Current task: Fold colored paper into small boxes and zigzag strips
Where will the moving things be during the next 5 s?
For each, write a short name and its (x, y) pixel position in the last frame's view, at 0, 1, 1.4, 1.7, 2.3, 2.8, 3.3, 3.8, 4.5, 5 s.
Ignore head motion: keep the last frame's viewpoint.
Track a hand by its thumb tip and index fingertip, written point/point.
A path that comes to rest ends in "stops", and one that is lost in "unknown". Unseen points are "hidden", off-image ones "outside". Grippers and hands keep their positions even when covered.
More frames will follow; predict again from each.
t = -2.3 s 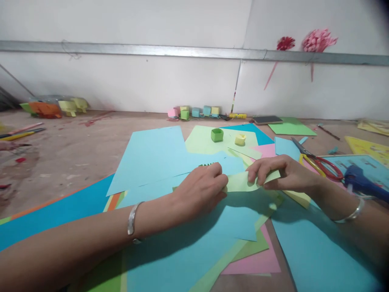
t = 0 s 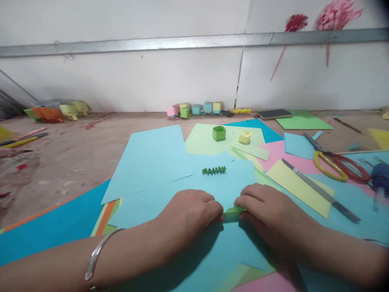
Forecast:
long light green paper strip: (232, 214) (228, 206) (227, 205) (226, 209) (243, 214) (234, 210) (232, 205) (229, 203) (241, 208) (228, 194)
left hand: (217, 210)/(212, 220) (204, 209)/(194, 220) (204, 208)/(194, 215) (200, 215)/(193, 224) (237, 221)/(237, 228) (230, 217)/(213, 225) (222, 211)/(203, 219) (215, 213)/(192, 213) (222, 205)/(220, 217) (195, 194)/(192, 206)
right hand: (248, 206)/(243, 215) (259, 204)/(264, 214) (249, 202)/(260, 213) (250, 204)/(264, 216) (253, 211)/(261, 227) (252, 209)/(250, 221) (257, 201)/(253, 212) (253, 202)/(257, 213) (254, 207)/(254, 215) (260, 191)/(262, 202)

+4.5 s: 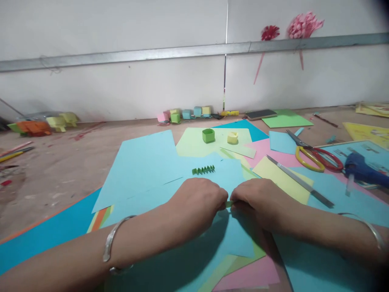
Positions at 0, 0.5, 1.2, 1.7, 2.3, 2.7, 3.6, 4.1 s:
long light green paper strip: (229, 204) (217, 192) (233, 201) (212, 201) (213, 195) (211, 195) (220, 197) (223, 201)
left hand: (210, 203)/(209, 214) (185, 195)/(183, 206) (223, 204)/(215, 213) (132, 243)/(125, 258) unknown
right hand: (242, 202)/(241, 210) (246, 187)/(249, 197) (238, 191)/(242, 204) (244, 191)/(245, 196) (242, 189)/(243, 196) (245, 191)/(244, 198) (239, 204)/(236, 212) (245, 200)/(244, 216)

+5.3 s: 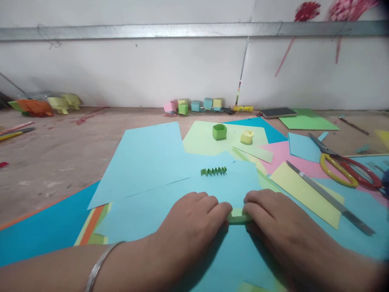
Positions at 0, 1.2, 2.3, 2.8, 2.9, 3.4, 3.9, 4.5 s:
long light green paper strip: (237, 217) (244, 210) (230, 213) (232, 215) (233, 214) (234, 219) (236, 225) (234, 227)
left hand: (221, 214)/(220, 223) (232, 216)/(234, 221) (145, 266)/(146, 285) (218, 214)/(218, 209) (216, 213)/(218, 212) (214, 213)/(216, 223) (221, 220)/(221, 225) (207, 220)/(214, 228)
right hand: (256, 217)/(247, 221) (308, 226)/(301, 235) (263, 235)/(243, 231) (263, 219)/(243, 210) (263, 213)/(244, 201) (262, 214)/(248, 211) (267, 232)/(247, 218) (267, 245)/(246, 228)

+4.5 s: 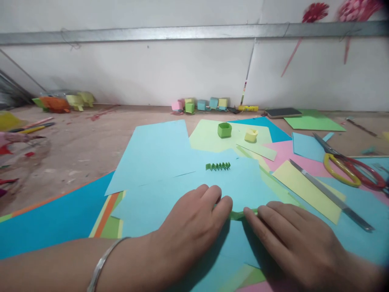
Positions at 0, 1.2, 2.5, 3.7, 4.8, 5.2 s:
long light green paper strip: (236, 216) (239, 215) (242, 215) (231, 212) (234, 210) (229, 209)
left hand: (212, 209)/(218, 217) (225, 217)/(217, 229) (229, 209)/(219, 220) (207, 209)/(205, 219) (224, 225)/(232, 230) (223, 232)/(235, 237)
right hand: (267, 231)/(248, 216) (259, 217)/(262, 236) (263, 215)/(272, 229) (289, 220)/(289, 230) (282, 218)/(288, 218) (282, 218)/(289, 218)

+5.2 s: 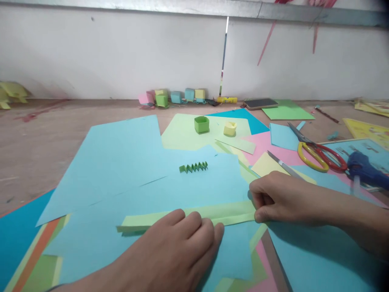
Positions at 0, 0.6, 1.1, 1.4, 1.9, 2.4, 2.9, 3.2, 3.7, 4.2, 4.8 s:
left hand: (199, 245)/(213, 245) (218, 258)/(235, 239) (216, 259)/(225, 230) (211, 262)/(220, 227) (205, 263)/(220, 231) (208, 261)/(221, 230) (207, 262)/(222, 231) (205, 261)/(220, 231) (203, 260)/(220, 231) (206, 257)/(221, 231) (207, 260)/(217, 236)
right hand: (261, 215)/(267, 215) (264, 216)/(269, 214) (263, 215)/(269, 213) (264, 215)/(266, 220) (254, 254)/(245, 220) (274, 237)/(264, 231) (267, 208)/(267, 219) (265, 208)/(272, 218) (270, 211)/(271, 215) (265, 214)/(273, 215) (257, 211)/(279, 213)

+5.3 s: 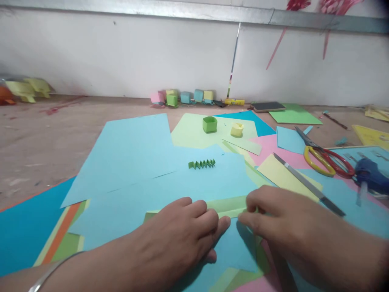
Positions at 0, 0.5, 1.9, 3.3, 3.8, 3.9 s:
long light green paper strip: (219, 208) (205, 211) (194, 216) stops
left hand: (215, 251)/(224, 227) (182, 217)/(172, 232) (175, 221)/(155, 238) (156, 224)/(135, 236) (153, 228)/(158, 248) unknown

